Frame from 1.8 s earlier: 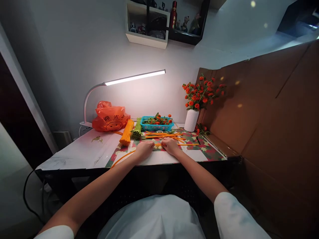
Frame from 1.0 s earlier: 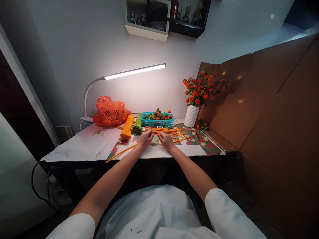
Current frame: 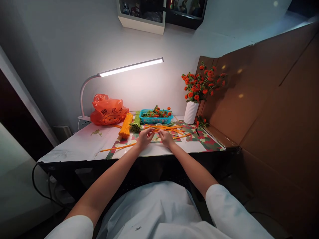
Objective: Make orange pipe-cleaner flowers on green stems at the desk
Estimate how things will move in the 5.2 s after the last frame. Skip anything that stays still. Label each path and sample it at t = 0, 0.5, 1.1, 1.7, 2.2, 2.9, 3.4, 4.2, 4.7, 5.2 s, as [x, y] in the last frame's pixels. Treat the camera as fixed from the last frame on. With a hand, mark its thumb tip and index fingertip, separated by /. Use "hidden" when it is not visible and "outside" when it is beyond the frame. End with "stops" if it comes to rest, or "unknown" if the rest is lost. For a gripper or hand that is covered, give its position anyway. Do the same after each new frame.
long orange pipe cleaner: [156, 131] [157, 133] [156, 133] [157, 134] [156, 134] [156, 135] stops
left hand: [155, 133]/[156, 131] [157, 132]/[155, 136] [156, 132]/[155, 134] [157, 135]/[156, 137] [157, 135]/[155, 138] [156, 135]/[156, 137] [156, 139]/[154, 142] stops
right hand: [157, 132]/[158, 137] [158, 132]/[158, 137] [158, 132]/[160, 137] [157, 132]/[159, 139] [156, 134]/[159, 139] [157, 134]/[159, 140] [154, 139]/[159, 143] [155, 137]/[156, 141] [154, 139]/[156, 141] [155, 137]/[156, 141]

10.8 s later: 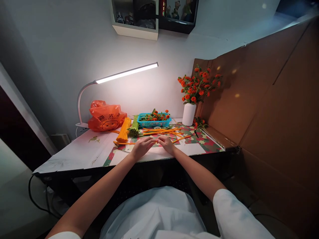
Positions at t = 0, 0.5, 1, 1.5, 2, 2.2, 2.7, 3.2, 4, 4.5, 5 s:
left hand: [154, 143]/[156, 143] [154, 143]/[156, 144] [155, 143]/[156, 144] [153, 143]/[150, 146] [153, 144]/[153, 146] [152, 144]/[151, 147] [153, 145]/[150, 148] [152, 143]/[151, 146] [153, 142]/[151, 146] [153, 142]/[154, 142] [153, 142]/[153, 145]

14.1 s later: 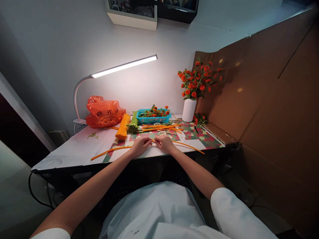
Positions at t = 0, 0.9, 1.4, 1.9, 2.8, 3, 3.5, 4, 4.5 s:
long orange pipe cleaner: [154, 141] [151, 142] [150, 145] [144, 196] [155, 131] [152, 131] stops
left hand: [152, 141]/[152, 144] [148, 144]/[147, 146] [150, 147]/[147, 149] [140, 198]/[134, 208] [155, 132]/[155, 133] [154, 131]/[153, 132] [154, 133]/[152, 132] [155, 134]/[150, 133] [154, 133]/[153, 136]
right hand: [155, 142]/[155, 143] [153, 144]/[152, 145] [153, 146]/[153, 147] [146, 206]/[148, 193] [155, 133]/[156, 137] [153, 134]/[154, 137] stops

